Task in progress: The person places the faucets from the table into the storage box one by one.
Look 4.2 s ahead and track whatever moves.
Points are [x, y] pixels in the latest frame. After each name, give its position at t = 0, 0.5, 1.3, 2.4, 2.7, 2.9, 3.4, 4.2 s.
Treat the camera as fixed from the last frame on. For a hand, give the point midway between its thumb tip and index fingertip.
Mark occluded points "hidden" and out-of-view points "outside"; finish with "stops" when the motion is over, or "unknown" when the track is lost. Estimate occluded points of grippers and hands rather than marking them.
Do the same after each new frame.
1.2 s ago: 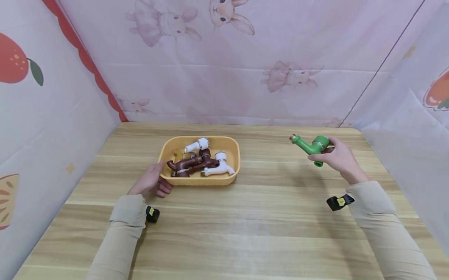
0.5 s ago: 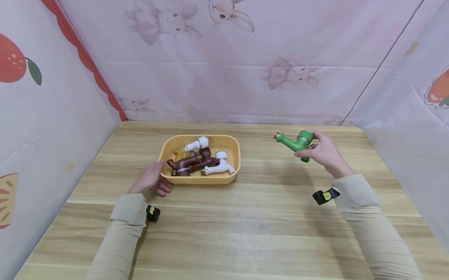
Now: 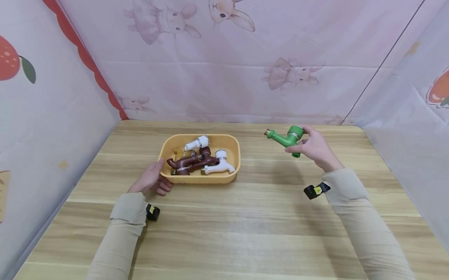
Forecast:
green plastic faucet: [287, 140] [271, 139] [248, 139] [222, 144] [215, 147] [216, 146] [217, 147] [218, 152]
right hand: [285, 138] [269, 138] [247, 137] [220, 143] [216, 146] [215, 146] [218, 150] [223, 143]

